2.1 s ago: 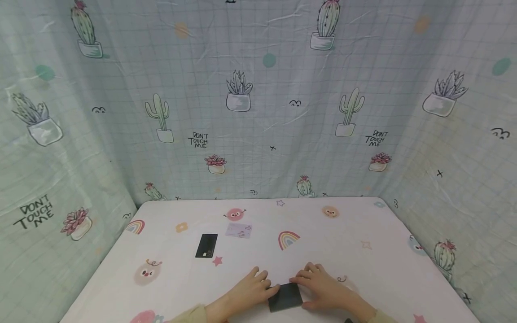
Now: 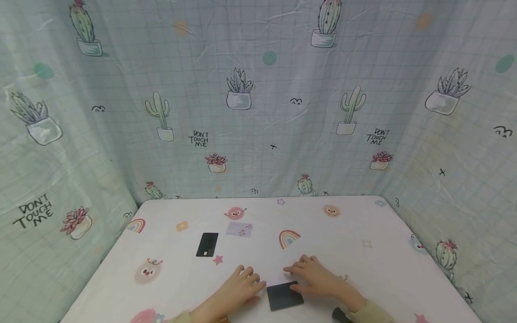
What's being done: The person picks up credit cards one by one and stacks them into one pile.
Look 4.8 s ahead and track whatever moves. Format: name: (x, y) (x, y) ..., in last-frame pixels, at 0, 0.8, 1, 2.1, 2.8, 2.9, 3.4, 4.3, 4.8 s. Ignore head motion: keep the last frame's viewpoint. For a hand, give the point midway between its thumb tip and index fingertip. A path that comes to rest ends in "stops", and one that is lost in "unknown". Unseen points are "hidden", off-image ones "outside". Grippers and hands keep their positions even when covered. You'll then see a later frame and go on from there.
left hand: (261, 293) (242, 280) (239, 278) (227, 251) (227, 245) (228, 243) (229, 238) (233, 230) (234, 231)
right hand: (285, 281) (275, 268) (273, 267) (262, 249) (254, 243) (253, 241) (251, 240) (244, 232) (243, 231)

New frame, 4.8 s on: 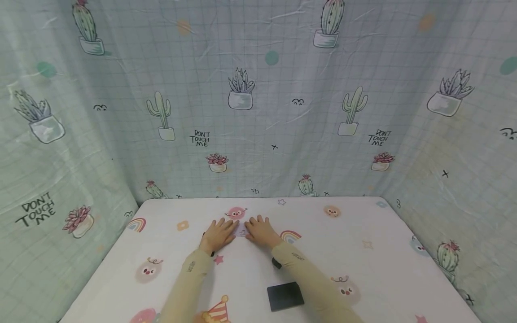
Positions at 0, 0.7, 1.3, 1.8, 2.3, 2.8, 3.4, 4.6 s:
light purple card: (241, 230) (241, 230) (243, 231) (243, 232) (244, 232) (247, 234) (249, 238) (252, 251)
left hand: (234, 230) (236, 231) (239, 233) (241, 232) (240, 232) (242, 236) (242, 240) (244, 255)
right hand: (244, 231) (244, 231) (248, 232) (248, 233) (248, 234) (250, 236) (252, 239) (255, 252)

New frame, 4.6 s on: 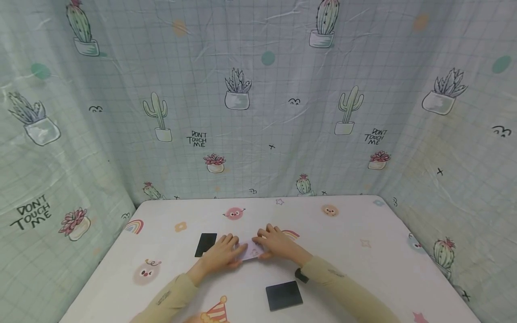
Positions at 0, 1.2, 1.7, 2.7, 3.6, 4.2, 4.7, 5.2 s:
light purple card: (250, 250) (255, 257) (259, 261) (269, 273) (277, 281) (282, 288) (284, 291) (285, 293)
left hand: (243, 255) (245, 263) (248, 267) (256, 278) (266, 288) (271, 296) (274, 300) (275, 301)
right hand: (254, 251) (260, 258) (265, 260) (273, 271) (282, 280) (287, 286) (290, 289) (290, 292)

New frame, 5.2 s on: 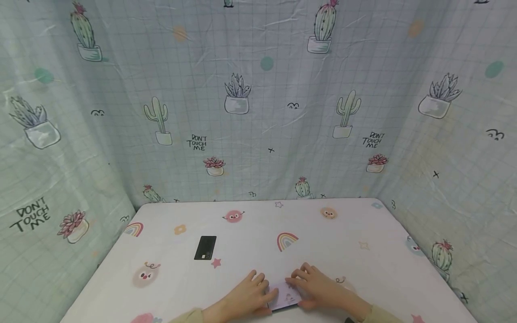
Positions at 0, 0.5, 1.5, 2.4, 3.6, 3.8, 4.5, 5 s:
left hand: (274, 303) (273, 304) (273, 306) (274, 306) (267, 303) (264, 300) (248, 286) (229, 272)
right hand: (289, 294) (289, 295) (290, 297) (290, 297) (286, 290) (285, 287) (276, 276) (267, 267)

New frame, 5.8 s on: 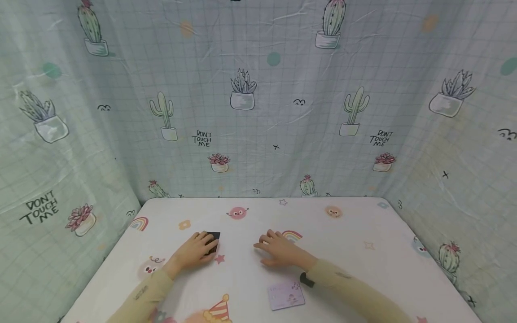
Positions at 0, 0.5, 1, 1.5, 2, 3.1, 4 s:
left hand: (215, 249) (208, 240) (207, 237) (206, 239) (204, 242) (209, 245) (209, 249)
right hand: (255, 255) (241, 254) (226, 257) (216, 260) (214, 257) (220, 250) (225, 251)

